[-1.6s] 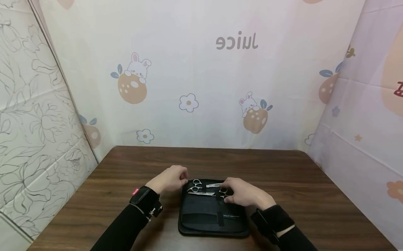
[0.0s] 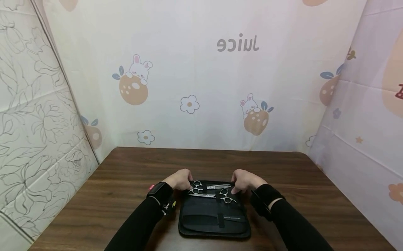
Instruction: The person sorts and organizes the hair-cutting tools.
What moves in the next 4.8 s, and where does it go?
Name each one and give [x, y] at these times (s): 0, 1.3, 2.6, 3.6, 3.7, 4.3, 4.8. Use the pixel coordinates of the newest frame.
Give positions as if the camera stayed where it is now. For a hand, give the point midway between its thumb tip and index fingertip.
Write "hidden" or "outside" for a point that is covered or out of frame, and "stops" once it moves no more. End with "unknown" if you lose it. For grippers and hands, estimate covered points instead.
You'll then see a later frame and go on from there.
black zippered scissors case: [214, 208] [213, 198] [211, 190] [211, 189] [211, 188] [211, 192] [212, 194]
left hand: [197, 187] [198, 175] [196, 169] [197, 170] [196, 170] [198, 176] [208, 182]
right hand: [239, 190] [238, 179] [237, 174] [238, 174] [238, 174] [234, 180] [233, 182]

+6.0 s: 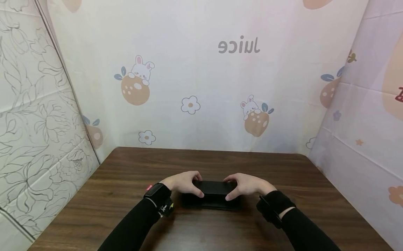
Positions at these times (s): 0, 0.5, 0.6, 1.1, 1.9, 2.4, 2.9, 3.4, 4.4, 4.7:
right hand: [231, 190] [229, 191] [229, 191] [229, 192] [230, 193] [230, 193] [240, 183] [245, 185] stops

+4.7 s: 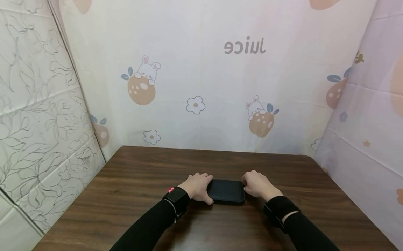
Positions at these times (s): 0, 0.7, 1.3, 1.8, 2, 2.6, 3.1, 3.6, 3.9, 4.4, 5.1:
right hand: [252, 188] [253, 189] [252, 189] [254, 192] [254, 193] [252, 193] [254, 198] [259, 203] stops

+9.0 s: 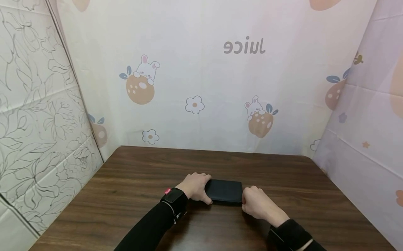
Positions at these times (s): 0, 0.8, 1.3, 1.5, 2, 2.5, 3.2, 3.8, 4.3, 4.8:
right hand: [251, 208] [251, 209] [250, 208] [249, 209] [244, 211] [243, 211] [241, 211] stops

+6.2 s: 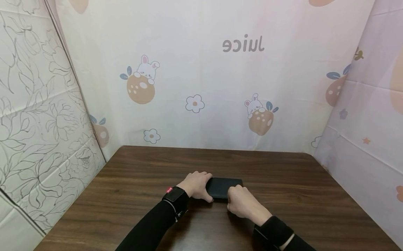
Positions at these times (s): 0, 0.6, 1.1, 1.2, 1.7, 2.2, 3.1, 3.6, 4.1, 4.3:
right hand: [236, 209] [235, 207] [235, 207] [234, 207] [232, 207] [231, 207] [230, 208] stops

